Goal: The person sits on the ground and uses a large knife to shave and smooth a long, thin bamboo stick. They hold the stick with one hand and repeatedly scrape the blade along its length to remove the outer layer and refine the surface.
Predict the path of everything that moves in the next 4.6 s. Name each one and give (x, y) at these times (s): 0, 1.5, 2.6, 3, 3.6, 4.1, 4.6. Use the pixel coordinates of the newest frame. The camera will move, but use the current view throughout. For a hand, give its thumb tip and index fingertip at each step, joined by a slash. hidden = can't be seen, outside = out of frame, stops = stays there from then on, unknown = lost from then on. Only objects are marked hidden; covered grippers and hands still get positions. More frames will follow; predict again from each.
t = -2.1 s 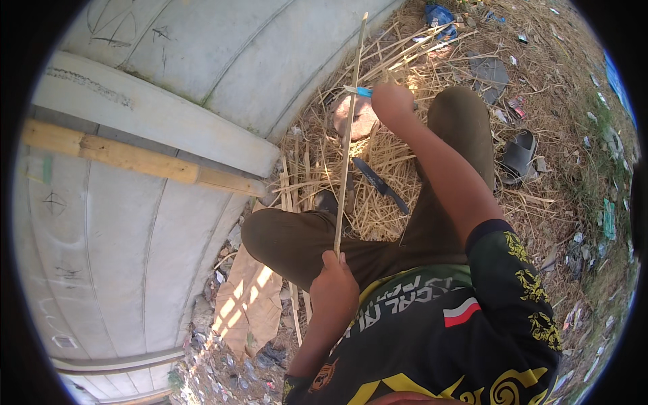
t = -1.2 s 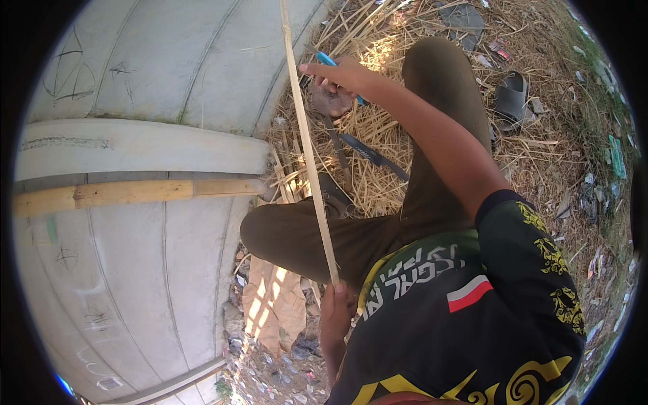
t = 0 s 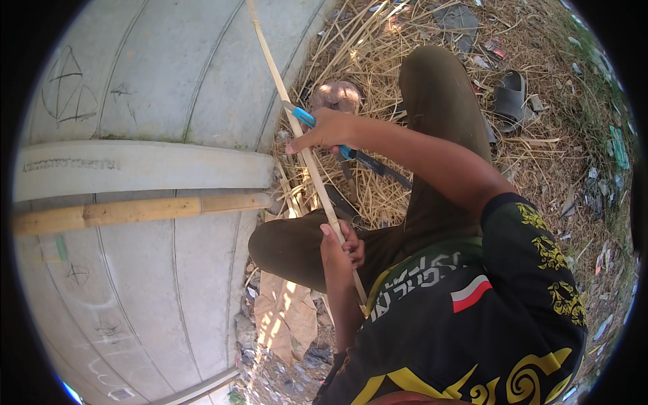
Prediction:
long thin bamboo stick: (305, 150) (264, 153) (341, 151) (281, 169) (283, 161) (287, 152) (307, 165)
blue utility cutter: (319, 130) (302, 163) (354, 63) (311, 159) (308, 153) (291, 70) (290, 61)
left hand: (315, 223)/(345, 232) (279, 207)/(311, 210) (367, 299)/(363, 302) (332, 258)/(341, 265) (331, 246)/(334, 257) (337, 255)/(337, 264) (361, 306)/(356, 309)
right hand: (289, 152)/(309, 147) (281, 196)/(299, 193) (312, 55)/(320, 70) (315, 158)/(322, 154) (312, 146)/(314, 143) (291, 76)/(294, 74) (289, 64)/(290, 61)

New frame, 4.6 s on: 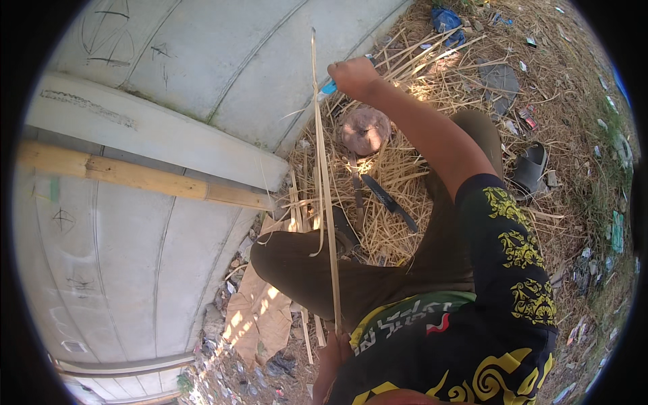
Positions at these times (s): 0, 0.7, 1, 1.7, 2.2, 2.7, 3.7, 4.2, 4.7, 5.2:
long thin bamboo stick: (326, 187) (324, 180) (345, 168) (355, 125) (317, 107) (315, 97) (402, 174) (388, 183) (394, 181) (391, 178)
blue utility cutter: (338, 81) (340, 125) (378, 115) (389, 173) (393, 209) (415, 157) (518, 231) (569, 255) (565, 268) (504, 244)
large black knife: (388, 200) (388, 200) (388, 200) (388, 200) (385, 202) (379, 173) (502, 178) (575, 196) (596, 212) (489, 210)
left hand: (347, 334)/(340, 335) (344, 309)/(357, 315) (328, 290)/(335, 299) (299, 172)/(297, 189) (267, 172)/(285, 189) (275, 181)/(273, 197) (281, 224)/(262, 239) (259, 240)/(240, 256) (266, 236)/(248, 253) (264, 235)/(244, 253)
right hand: (336, 84)/(338, 82) (307, 130)/(315, 143) (343, 114)/(349, 129) (392, 182)/(399, 180) (396, 218)/(404, 212) (428, 175)/(432, 167) (501, 215)/(501, 231) (551, 220)/(537, 229) (552, 230)/(539, 235) (506, 237)/(507, 244)

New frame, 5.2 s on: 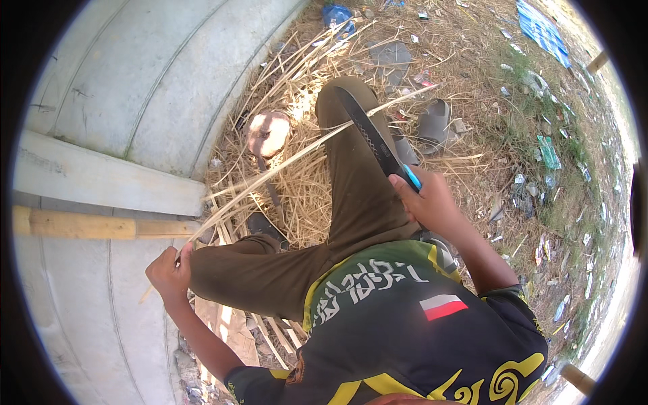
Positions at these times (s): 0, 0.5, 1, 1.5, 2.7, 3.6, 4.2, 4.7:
long thin bamboo stick: (292, 160) (285, 162) (286, 163) (284, 160) (288, 169) (287, 181) (288, 187) (286, 187)
blue utility cutter: (412, 178) (427, 180) (455, 202) (412, 223) (411, 162) (403, 187) (434, 154) (425, 181)
large black knife: (377, 145) (392, 113) (483, 116) (352, 176) (374, 122) (338, 148) (413, 112) (385, 126)
left hand: (188, 243)/(175, 265) (187, 249)/(173, 272) (187, 247)/(173, 269) (186, 249)/(171, 272) (194, 264)/(179, 292) (196, 270)/(180, 299) (198, 278)/(182, 309) (200, 286)/(186, 316)
right hand: (410, 170)/(416, 178) (408, 173)/(415, 180) (408, 177)/(418, 176) (400, 208)/(415, 206) (409, 157)/(420, 153) (390, 175)/(404, 170) (431, 156)/(439, 156) (418, 171)/(433, 173)

